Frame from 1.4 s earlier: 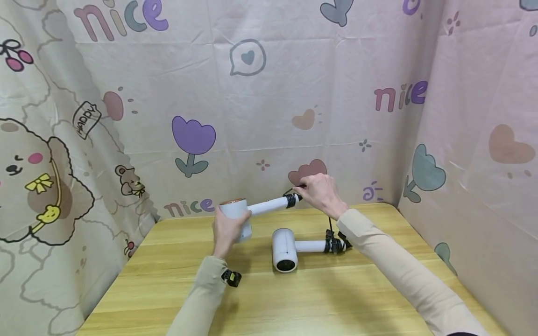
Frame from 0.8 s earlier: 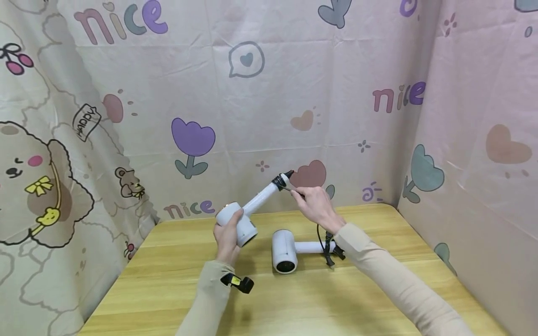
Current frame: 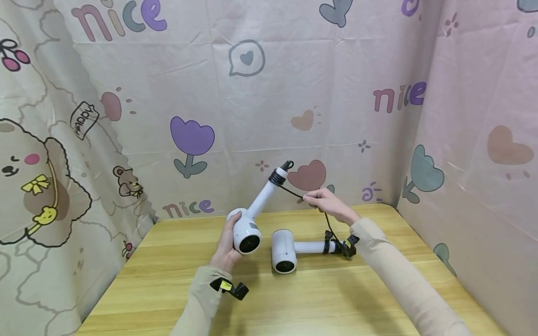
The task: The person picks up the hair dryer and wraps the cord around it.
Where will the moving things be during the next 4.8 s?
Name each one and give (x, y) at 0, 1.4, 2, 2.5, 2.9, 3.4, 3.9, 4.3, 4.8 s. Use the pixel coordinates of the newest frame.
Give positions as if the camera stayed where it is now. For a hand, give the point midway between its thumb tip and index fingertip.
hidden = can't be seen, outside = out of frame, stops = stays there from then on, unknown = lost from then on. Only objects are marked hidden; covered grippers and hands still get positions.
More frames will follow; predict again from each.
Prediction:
white hair dryer with black cord: (253, 213) (262, 229) (259, 226) (252, 217) (247, 210) (248, 212) (249, 213) (251, 219) (256, 229)
left hand: (236, 215) (247, 225) (241, 224) (232, 216) (227, 212) (229, 214) (231, 215) (235, 220) (242, 231)

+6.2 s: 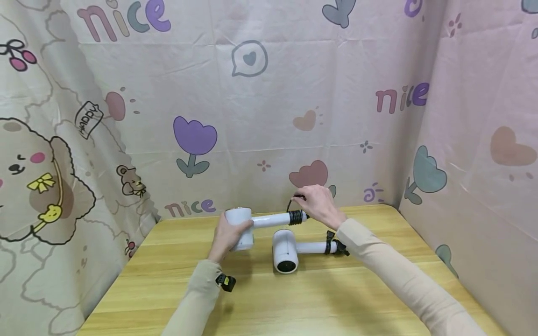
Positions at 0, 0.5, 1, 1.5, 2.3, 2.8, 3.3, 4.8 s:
white hair dryer with black cord: (255, 222) (248, 210) (246, 212) (255, 218) (259, 231) (249, 232) (233, 233) (229, 250)
left hand: (235, 218) (225, 211) (225, 215) (236, 219) (242, 226) (232, 224) (210, 221) (218, 235)
right hand: (287, 200) (285, 203) (293, 201) (302, 208) (295, 212) (279, 215) (261, 223) (241, 261)

